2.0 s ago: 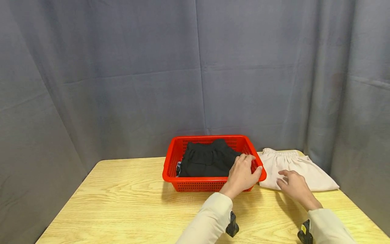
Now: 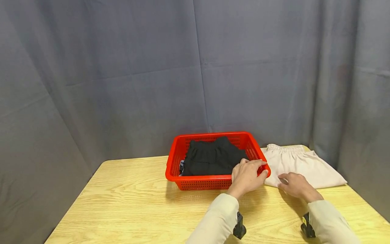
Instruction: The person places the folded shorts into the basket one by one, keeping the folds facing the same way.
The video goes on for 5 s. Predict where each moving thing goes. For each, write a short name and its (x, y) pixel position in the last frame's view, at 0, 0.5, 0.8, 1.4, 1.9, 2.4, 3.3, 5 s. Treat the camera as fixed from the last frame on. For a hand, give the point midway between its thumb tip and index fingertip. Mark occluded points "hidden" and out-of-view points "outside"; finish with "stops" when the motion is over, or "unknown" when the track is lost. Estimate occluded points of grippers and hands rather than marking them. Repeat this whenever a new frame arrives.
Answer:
beige folded shorts: (298, 167) (299, 169) (300, 172) (302, 176) (305, 181) (307, 187) (310, 198) (315, 211)
right hand: (275, 178) (274, 180) (275, 183) (277, 187) (279, 194) (282, 201) (287, 216) (288, 227)

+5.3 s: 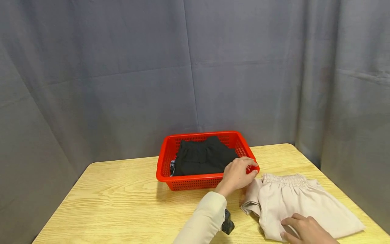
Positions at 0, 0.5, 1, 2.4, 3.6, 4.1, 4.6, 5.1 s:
left hand: (254, 165) (258, 167) (252, 168) (257, 190) (265, 192) (267, 195) (269, 193) (274, 195)
right hand: (278, 224) (282, 211) (297, 187) (317, 185) (313, 191) (310, 194) (312, 198) (317, 197)

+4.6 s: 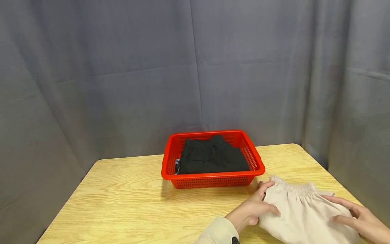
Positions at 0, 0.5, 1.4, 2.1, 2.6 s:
beige folded shorts: (305, 215) (308, 213) (307, 198) (281, 184) (263, 177)
left hand: (274, 194) (279, 195) (272, 179) (249, 170) (232, 165)
right hand: (318, 199) (324, 199) (327, 183) (302, 172) (284, 166)

